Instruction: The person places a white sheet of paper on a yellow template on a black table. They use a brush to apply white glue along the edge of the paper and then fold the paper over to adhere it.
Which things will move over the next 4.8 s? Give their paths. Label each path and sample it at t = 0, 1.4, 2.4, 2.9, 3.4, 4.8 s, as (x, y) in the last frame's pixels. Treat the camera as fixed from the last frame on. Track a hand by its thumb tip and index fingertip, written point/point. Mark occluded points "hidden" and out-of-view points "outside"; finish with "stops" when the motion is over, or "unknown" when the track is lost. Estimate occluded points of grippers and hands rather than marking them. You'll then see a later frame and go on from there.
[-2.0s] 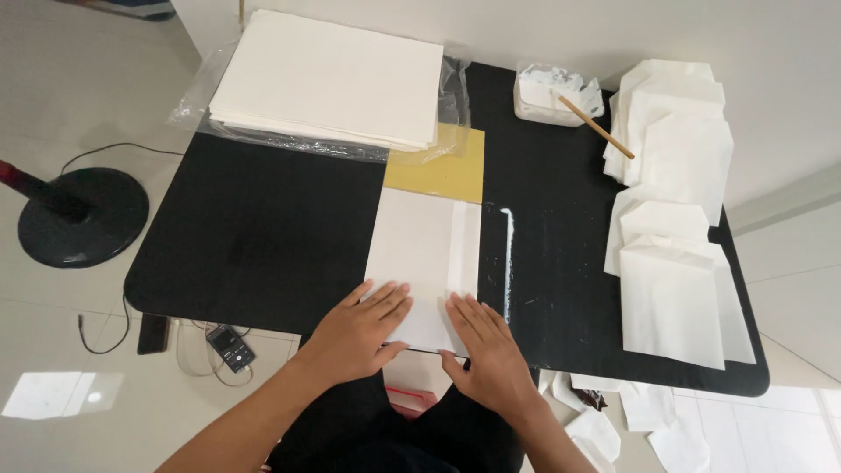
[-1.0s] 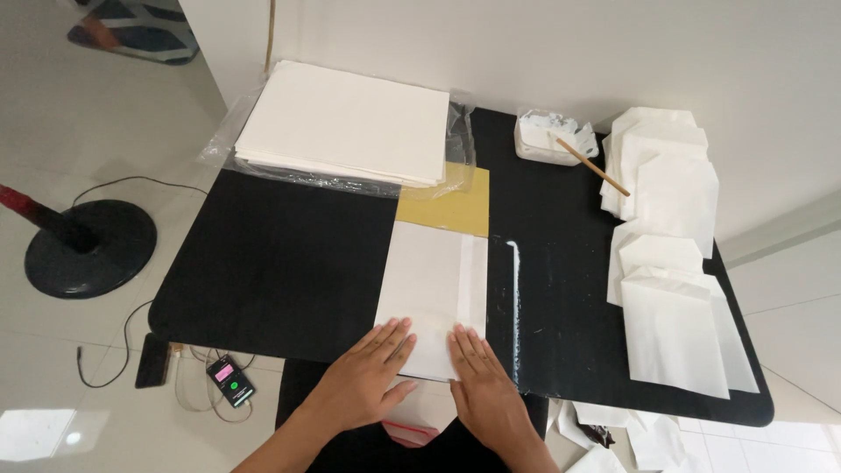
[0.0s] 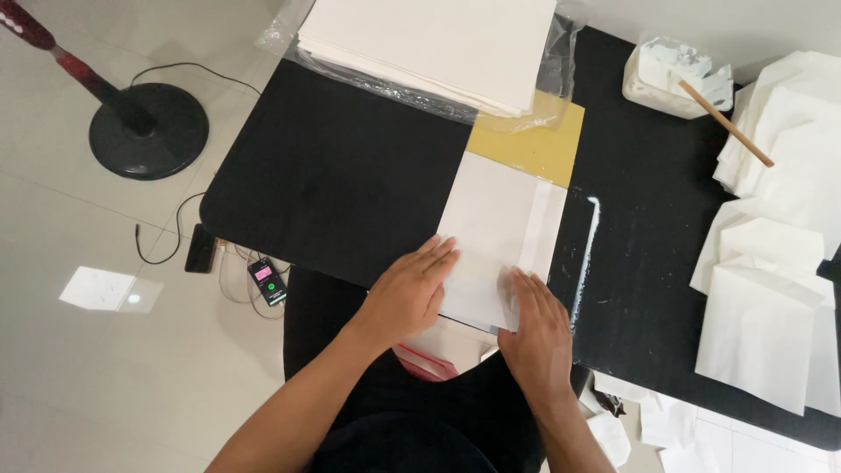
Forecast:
left hand: (438, 281)/(458, 252) (501, 232)/(497, 226) (500, 228)/(505, 211) (489, 252)/(501, 236) (491, 252)/(513, 236) (479, 289)/(494, 241)
right hand: (523, 328)/(515, 274) (520, 265)/(534, 242) (532, 260)/(536, 241) (530, 261)/(536, 235) (529, 261)/(534, 236) (519, 252)/(507, 227)

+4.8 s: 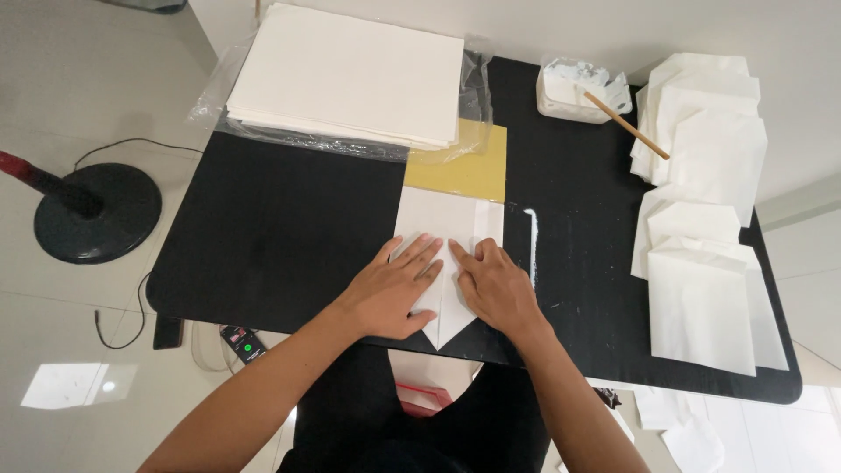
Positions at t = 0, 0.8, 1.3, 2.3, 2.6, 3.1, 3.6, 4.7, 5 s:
folded white paper sheet: (447, 263) (445, 267) (447, 264) (446, 258) (447, 259) (447, 259) (447, 265) (449, 283) (450, 281)
yellow template board: (456, 160) (456, 160) (456, 160) (456, 160) (456, 160) (456, 160) (456, 160) (459, 179) (459, 178)
left hand: (433, 315)/(442, 266) (436, 341)/(437, 294) (434, 343)/(446, 296) (430, 343)/(445, 298) (430, 343)/(445, 298) (432, 345)/(449, 298) (439, 335)/(449, 309) (426, 355)/(437, 344) (422, 339)/(434, 335)
right hand: (466, 273)/(452, 250) (452, 272)/(451, 243) (456, 275)/(451, 243) (466, 264)/(453, 244) (467, 265)/(453, 245) (459, 289)/(456, 255) (457, 341)/(460, 299) (457, 361)/(450, 344) (464, 352)/(454, 336)

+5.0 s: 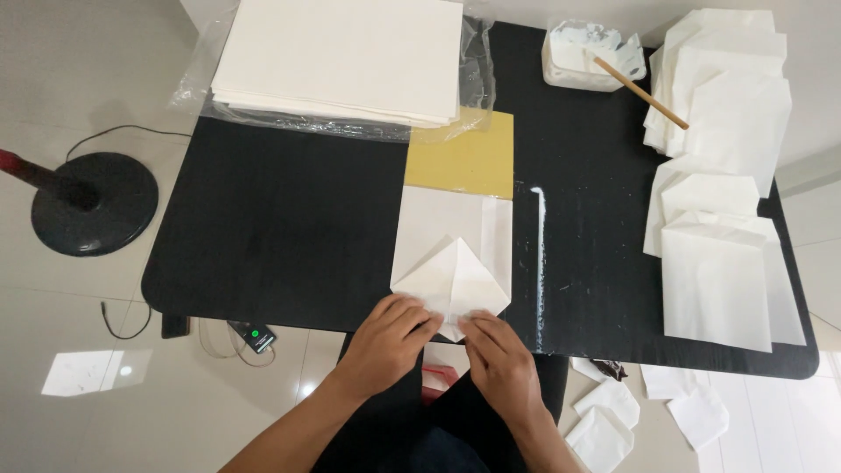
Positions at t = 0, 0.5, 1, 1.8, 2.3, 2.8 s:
left hand: (426, 324)/(439, 319) (424, 345)/(434, 338) (438, 321)/(448, 310) (454, 286)/(433, 248) (451, 274)/(437, 253) (434, 264)/(446, 263)
right hand: (470, 335)/(459, 320) (469, 347)/(462, 335) (473, 331)/(471, 318) (464, 290)/(490, 260) (475, 269)/(479, 261) (474, 277)/(466, 269)

